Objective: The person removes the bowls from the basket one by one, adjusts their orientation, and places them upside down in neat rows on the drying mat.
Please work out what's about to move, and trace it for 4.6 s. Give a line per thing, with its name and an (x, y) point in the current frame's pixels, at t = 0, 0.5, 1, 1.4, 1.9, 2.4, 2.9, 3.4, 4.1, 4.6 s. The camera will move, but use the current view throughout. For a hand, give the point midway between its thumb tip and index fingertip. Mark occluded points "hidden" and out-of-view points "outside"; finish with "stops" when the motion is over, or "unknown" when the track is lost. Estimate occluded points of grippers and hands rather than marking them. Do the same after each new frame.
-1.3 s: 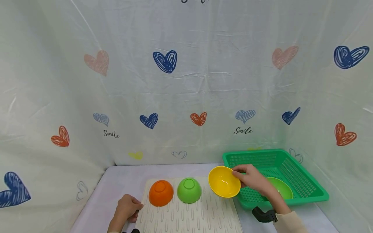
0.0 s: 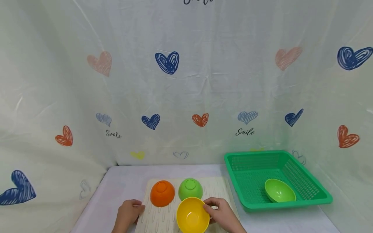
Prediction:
yellow plastic bowl: (193, 216) (195, 213) (193, 214) (194, 215) (195, 213) (192, 208) (196, 210) (199, 213) (199, 212) (203, 214)
left hand: (140, 210) (159, 199) (183, 217) (185, 219) unknown
right hand: (200, 208) (202, 206) (201, 206) (201, 207) (205, 203) (209, 196) (202, 207) (200, 213) (202, 213) (207, 215)

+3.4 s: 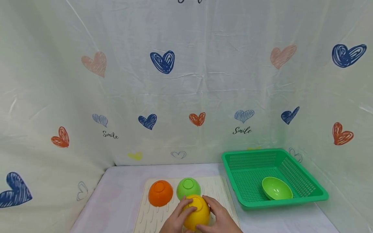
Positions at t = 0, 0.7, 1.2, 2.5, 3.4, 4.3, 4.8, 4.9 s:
yellow plastic bowl: (196, 212) (196, 211) (201, 213) (217, 191) stops
left hand: (196, 221) (189, 213) (197, 215) (211, 193) (209, 199) (162, 200) (138, 201) (138, 203)
right hand: (197, 212) (199, 212) (204, 214) (220, 194) stops

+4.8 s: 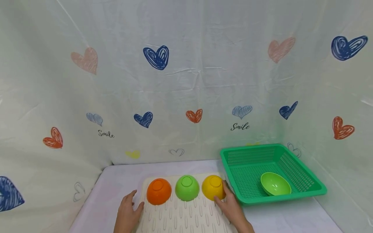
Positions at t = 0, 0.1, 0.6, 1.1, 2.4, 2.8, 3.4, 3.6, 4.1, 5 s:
green plastic bowl: (276, 184) (276, 184) (276, 184) (276, 184) (276, 184) (276, 184) (270, 185) (268, 185) (259, 181) (243, 171)
left hand: (136, 200) (136, 202) (137, 207) stops
right hand: (218, 190) (218, 190) (218, 191) (214, 209) (264, 145) (272, 157) unknown

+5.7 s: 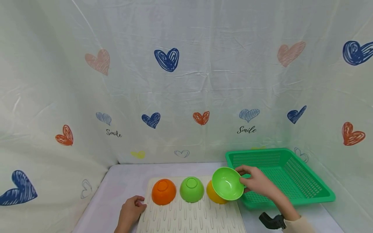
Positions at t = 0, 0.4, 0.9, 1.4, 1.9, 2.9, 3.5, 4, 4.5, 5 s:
green plastic bowl: (228, 184) (214, 197) (202, 209) (195, 212) (193, 213) (186, 204) (193, 208) (194, 210) (194, 212) (192, 219)
left hand: (141, 207) (141, 207) (141, 203) (156, 196) (181, 210) (181, 206) (191, 219) (194, 219) (185, 212) (185, 217)
right hand: (235, 177) (221, 190) (209, 201) (203, 204) (202, 204) (206, 196) (197, 207) (197, 210) (196, 213) (191, 221)

